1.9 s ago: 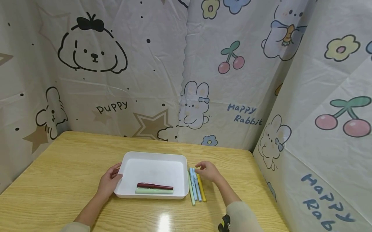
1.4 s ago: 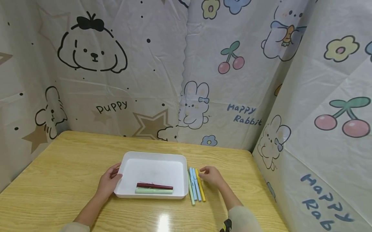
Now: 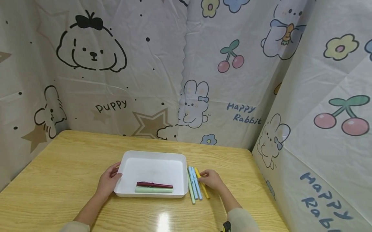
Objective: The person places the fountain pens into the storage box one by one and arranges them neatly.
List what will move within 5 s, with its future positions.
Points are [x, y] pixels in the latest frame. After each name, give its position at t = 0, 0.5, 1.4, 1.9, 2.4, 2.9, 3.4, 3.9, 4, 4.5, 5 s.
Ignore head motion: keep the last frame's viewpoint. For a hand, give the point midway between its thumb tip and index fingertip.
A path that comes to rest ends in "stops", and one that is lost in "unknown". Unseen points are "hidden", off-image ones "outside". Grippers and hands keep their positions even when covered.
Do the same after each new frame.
yellow fountain pen: [202, 184] [205, 182] [206, 179] [205, 177] [202, 175] [198, 174] [196, 173] [192, 173] [191, 173] [188, 173] [184, 173]
right hand: [198, 176] [200, 176] [202, 173] [200, 171] [197, 170] [193, 170] [190, 169] [187, 169] [186, 169] [182, 169] [179, 168]

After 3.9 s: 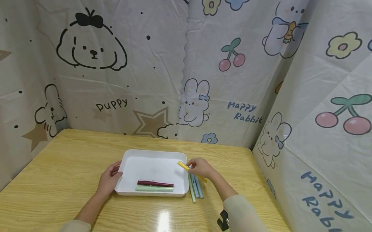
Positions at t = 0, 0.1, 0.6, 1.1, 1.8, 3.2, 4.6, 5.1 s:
yellow fountain pen: [192, 172] [192, 172] [188, 172] [185, 172] [179, 170] [166, 174] [158, 178] [157, 179]
right hand: [187, 168] [187, 168] [183, 168] [179, 167] [174, 167] [161, 171] [153, 175] [152, 176]

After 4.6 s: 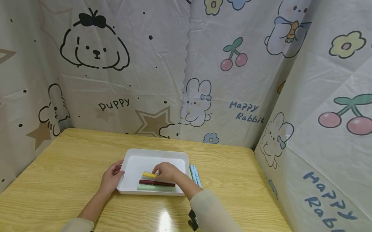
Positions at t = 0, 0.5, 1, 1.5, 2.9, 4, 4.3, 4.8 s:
right hand: [155, 175] [154, 176] [154, 176] [154, 176] [165, 163] [187, 160] [192, 162] [198, 167]

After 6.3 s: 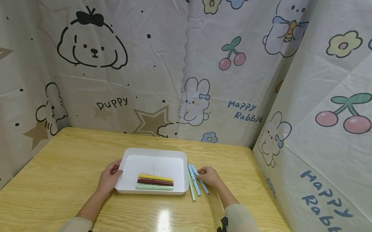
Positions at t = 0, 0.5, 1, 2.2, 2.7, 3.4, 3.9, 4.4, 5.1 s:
light blue fountain pen: [200, 180] [202, 178] [204, 177] [204, 172] [201, 171] [196, 169] [192, 167] [189, 168] [182, 167]
right hand: [196, 173] [198, 173] [200, 172] [199, 167] [196, 167] [191, 165] [188, 164] [184, 164] [177, 165]

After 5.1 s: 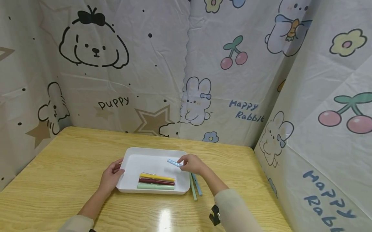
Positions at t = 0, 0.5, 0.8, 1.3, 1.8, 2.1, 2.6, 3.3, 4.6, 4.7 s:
light blue fountain pen: [184, 167] [179, 168] [177, 168] [174, 168] [170, 168] [167, 169] [165, 169] [161, 171] stops
right hand: [179, 165] [174, 165] [173, 165] [170, 165] [166, 166] [163, 166] [161, 167] [158, 169] stops

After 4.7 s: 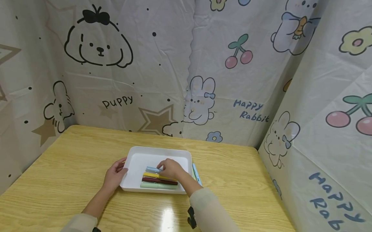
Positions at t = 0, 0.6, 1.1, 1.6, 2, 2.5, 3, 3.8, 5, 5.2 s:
right hand: [159, 170] [160, 169] [160, 169] [160, 169] [160, 169] [159, 169] [160, 169] [164, 165] [186, 157] [189, 157]

